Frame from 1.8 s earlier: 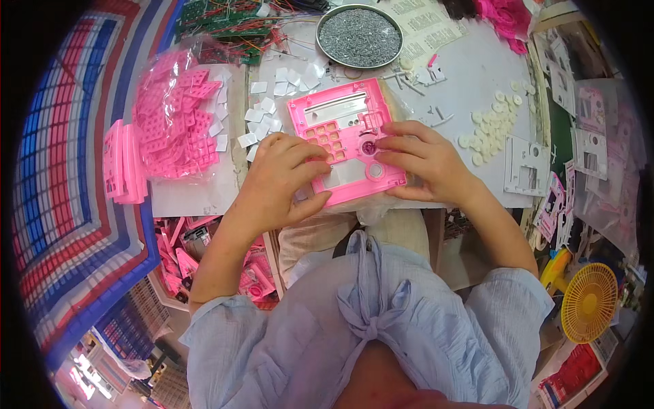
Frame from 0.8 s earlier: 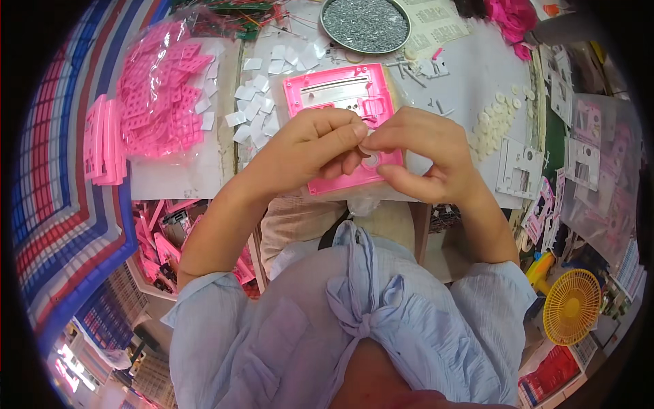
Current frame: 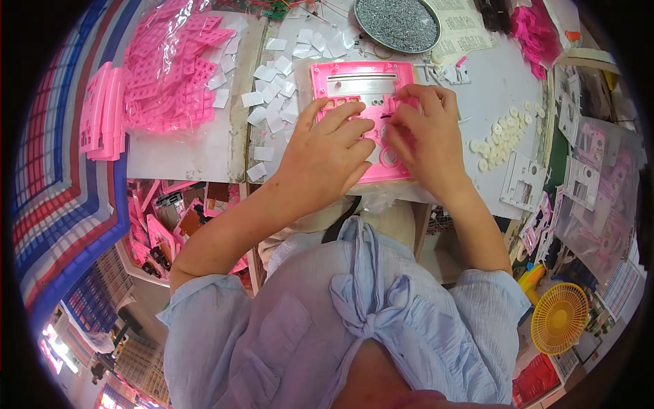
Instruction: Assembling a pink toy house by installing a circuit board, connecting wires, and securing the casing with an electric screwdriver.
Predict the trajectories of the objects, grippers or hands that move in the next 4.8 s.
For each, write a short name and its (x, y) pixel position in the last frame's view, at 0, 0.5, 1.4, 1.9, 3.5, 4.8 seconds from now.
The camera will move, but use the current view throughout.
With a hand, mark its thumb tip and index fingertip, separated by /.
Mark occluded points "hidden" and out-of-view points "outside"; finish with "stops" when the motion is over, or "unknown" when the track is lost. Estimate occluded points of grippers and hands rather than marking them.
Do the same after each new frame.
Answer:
pink keypad: hidden hidden outside (338, 153) hidden (347, 122)
left hand: (363, 165)/(368, 146) (337, 88)/(334, 65) outside/(211, 16) (318, 130)/(325, 135) outside (289, 108)/(309, 108)
right hand: (395, 128)/(397, 119) (398, 127)/(401, 116) (399, 127)/(405, 109) (366, 166)/(361, 152) (335, 196)/(332, 120) (413, 72)/(385, 64)

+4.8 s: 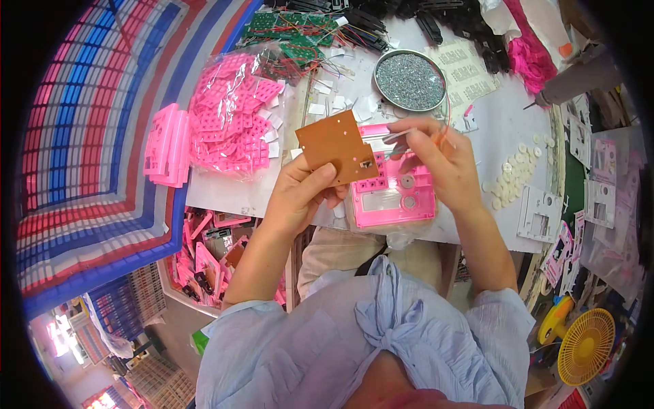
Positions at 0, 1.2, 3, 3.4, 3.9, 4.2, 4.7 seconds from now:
brown circuit board with wires: (337, 148) (330, 151) (363, 167) (400, 232) (401, 204) (380, 173) (379, 171)
left hand: (326, 163)/(341, 162) (306, 160)/(347, 140) (346, 176)/(366, 166) (387, 245)/(398, 229) (381, 260)/(386, 234) (355, 257)/(354, 220) (369, 229)/(370, 191)
right hand: (410, 131)/(392, 126) (383, 155)/(377, 168) (491, 247)/(497, 246) (472, 288)/(453, 224) (413, 201)/(396, 181) (386, 165)/(381, 154) (396, 145)/(402, 125)

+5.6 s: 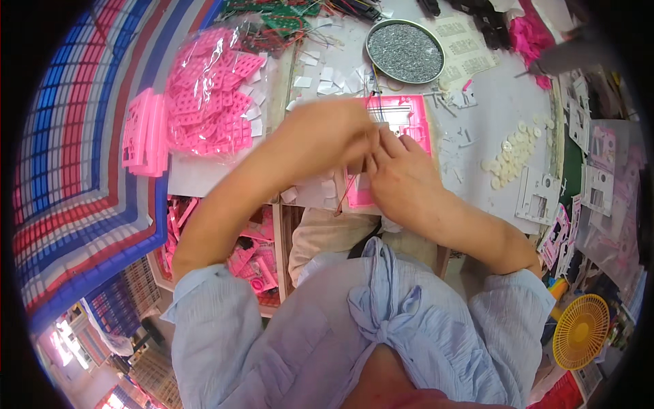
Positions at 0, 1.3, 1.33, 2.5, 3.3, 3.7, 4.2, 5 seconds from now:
brown circuit board with wires: (360, 158) (369, 146) stops
gray electric screwdriver: (567, 56) (541, 120) (543, 130) (557, 129) (495, 106) (475, 117) (512, 140) (487, 147)
left hand: (367, 145)/(366, 130) (390, 157)/(389, 150) (390, 156)/(390, 150) (421, 105)/(413, 93) (393, 43)/(388, 45) (371, 167)/(364, 165) (380, 161)/(380, 154) (400, 47)/(395, 48)
right hand: (384, 179)/(373, 140) (487, 127)/(473, 67) (485, 128)/(472, 69) (506, 105)/(504, 66) (406, 110)/(410, 87) (376, 121)/(393, 113) (426, 145)/(420, 103) (384, 161)/(391, 135)

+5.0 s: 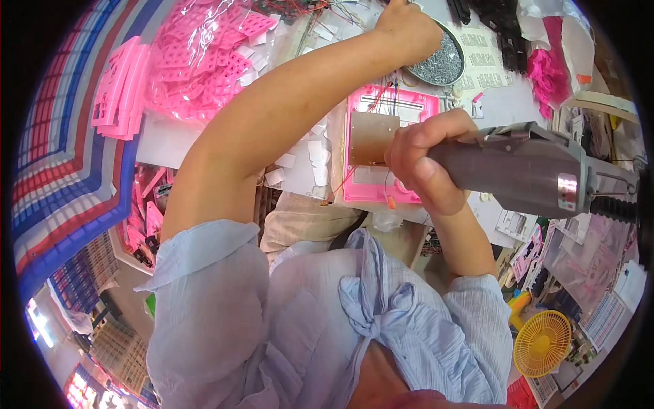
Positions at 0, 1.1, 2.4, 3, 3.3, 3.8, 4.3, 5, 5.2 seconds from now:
gray electric screwdriver: (501, 167) (510, 150) (574, 82) stops
left hand: (421, 44)/(414, 43) (362, 151)/(355, 134) (371, 158)/(372, 148) (376, 156)/(382, 132) (374, 155)/(383, 131) (363, 160)/(361, 155) (377, 166)/(379, 158) (364, 166)/(367, 157) (365, 170)/(372, 156)
right hand: (414, 163)/(421, 135) (411, 142)/(415, 106) (388, 153)/(390, 147) (394, 154)/(398, 151) (391, 156)/(396, 151) (392, 156)/(397, 151) (389, 170)/(393, 155) (377, 181)/(382, 175) (375, 189)/(378, 177)

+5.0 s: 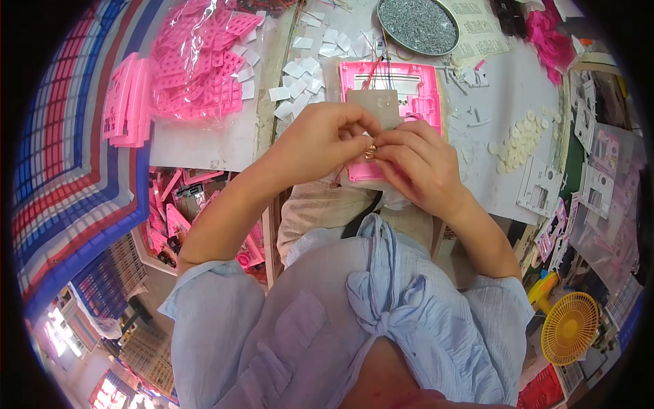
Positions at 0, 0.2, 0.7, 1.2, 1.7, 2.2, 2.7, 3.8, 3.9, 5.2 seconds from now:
small white adhesive square: hidden hidden hidden (297, 174) (381, 148) hidden hidden hidden hidden hidden
left hand: (367, 144)/(371, 135) (369, 148)/(374, 133) (355, 120)/(348, 99) (329, 162)/(322, 164) (370, 150)/(369, 147) (391, 173)/(395, 161) (387, 182)/(390, 174) (381, 183)/(386, 174) (381, 183)/(386, 174) (379, 132)/(388, 118)
right hand: (383, 158)/(386, 151) (383, 167)/(383, 155) (391, 182)/(379, 166) (376, 179)/(368, 150) (397, 174)/(393, 158) (418, 166)/(422, 155) (430, 183)/(429, 173) (424, 180)/(429, 171) (424, 181)/(429, 170) (385, 77)/(400, 76)

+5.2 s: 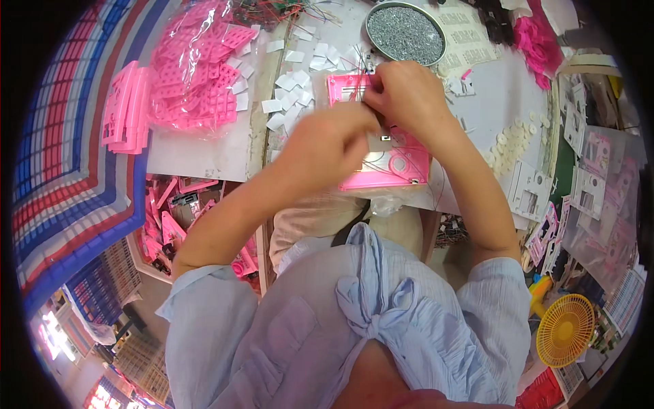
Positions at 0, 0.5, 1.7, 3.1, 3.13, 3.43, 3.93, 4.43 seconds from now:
left hand: (365, 143)/(374, 128) (356, 78)/(351, 69) (369, 82)/(371, 84) (363, 88)/(362, 87) (366, 89)/(363, 88) (361, 106)/(361, 102) (375, 111)/(375, 105) (377, 99)/(370, 90)
right hand: (372, 89)/(386, 87) (372, 119)/(375, 114) (393, 96)/(391, 88) (386, 118)/(384, 101) (387, 118)/(385, 101) (393, 118)/(396, 113) (397, 137)/(403, 137) (400, 125)/(402, 114)

